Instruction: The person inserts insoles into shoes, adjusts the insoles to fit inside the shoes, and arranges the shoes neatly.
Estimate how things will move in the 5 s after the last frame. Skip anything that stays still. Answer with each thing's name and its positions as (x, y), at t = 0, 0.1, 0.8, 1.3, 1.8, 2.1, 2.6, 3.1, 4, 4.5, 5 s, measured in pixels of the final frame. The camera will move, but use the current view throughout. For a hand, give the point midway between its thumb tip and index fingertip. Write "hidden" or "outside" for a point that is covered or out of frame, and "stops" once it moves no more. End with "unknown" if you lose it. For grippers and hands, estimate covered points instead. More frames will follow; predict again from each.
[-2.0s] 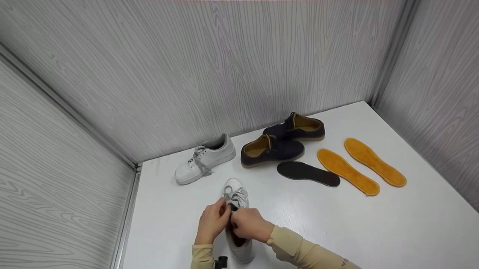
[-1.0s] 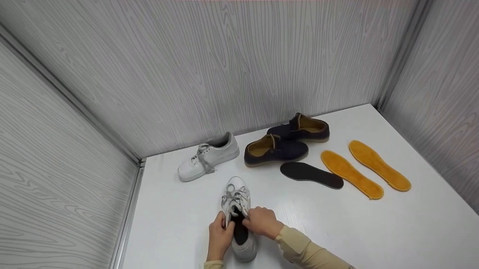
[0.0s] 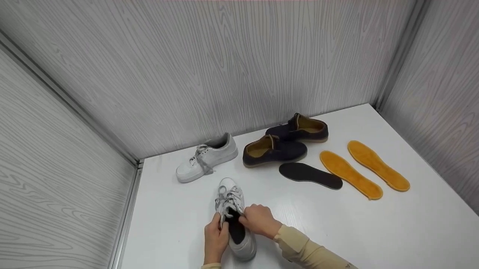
white sneaker: (235, 217) (232, 216) (214, 216) (207, 211) (209, 211) stops
left hand: (221, 218) (219, 218) (199, 216) (189, 213) (191, 213) (189, 210) (192, 181) (208, 161) (218, 142) (217, 143) (213, 148)
right hand: (242, 216) (241, 216) (222, 215) (212, 212) (212, 214) (213, 212) (223, 189) (230, 169) (239, 161) (241, 160) (244, 161)

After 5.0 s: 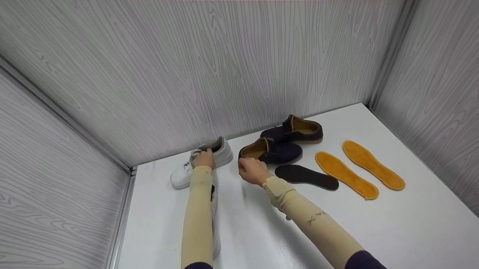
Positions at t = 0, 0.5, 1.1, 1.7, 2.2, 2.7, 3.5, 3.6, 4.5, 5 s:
white sneaker: (203, 162) (202, 164) (207, 156) (213, 160) (229, 167) (238, 180) (251, 207) (254, 211) (263, 213) (263, 213)
left hand: (208, 152) (206, 152) (204, 148) (205, 154) (217, 161) (223, 175) (237, 204) (239, 207) (250, 209) (250, 212)
right hand: (239, 166) (241, 165) (241, 164) (242, 156) (241, 159) (248, 170) (264, 202) (267, 207) (274, 210) (273, 209)

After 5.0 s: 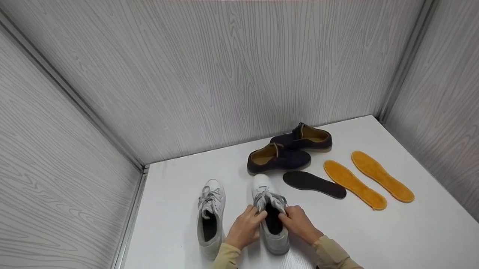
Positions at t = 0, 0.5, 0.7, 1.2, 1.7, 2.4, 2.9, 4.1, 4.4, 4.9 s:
left hand: (257, 214) (260, 213) (260, 206) (261, 197) stops
right hand: (280, 212) (279, 211) (274, 202) (270, 197) (272, 197) (272, 194) (271, 194) (274, 192) (285, 186) (307, 177)

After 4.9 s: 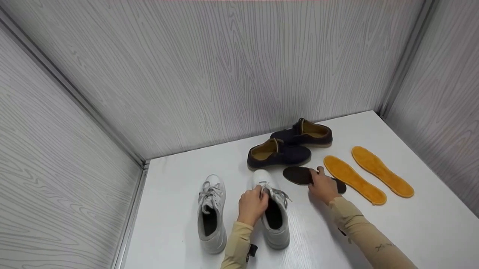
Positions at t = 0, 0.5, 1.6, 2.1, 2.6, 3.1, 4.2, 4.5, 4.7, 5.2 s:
black insole: (315, 179) (315, 179) (310, 190) (309, 193) (309, 195) (309, 194) (299, 193) (296, 196) (295, 201) (295, 218)
right hand: (307, 173) (308, 175) (301, 181) (299, 182) (300, 183) (300, 182) (291, 184) (288, 188) (287, 192) (285, 206)

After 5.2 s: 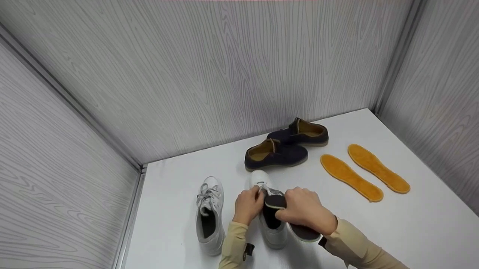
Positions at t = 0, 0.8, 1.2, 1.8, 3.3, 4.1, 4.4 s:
black insole: (292, 217) (285, 231) (289, 236) (278, 232) (274, 225) (272, 217) (272, 213)
right hand: (282, 205) (274, 222) (274, 226) (271, 221) (265, 222) (264, 219) (266, 224)

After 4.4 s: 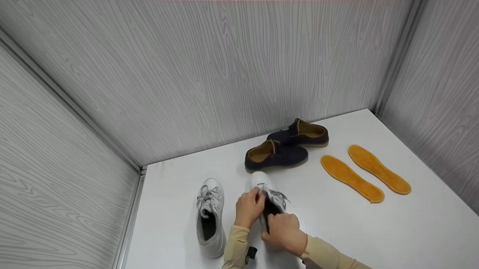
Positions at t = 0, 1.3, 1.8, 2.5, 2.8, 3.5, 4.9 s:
left hand: (257, 193) (257, 192) (258, 193) (257, 193) (258, 193) (257, 194) (259, 203)
right hand: (267, 226) (268, 218) (267, 218) (269, 218) (272, 220) (270, 221) (278, 207)

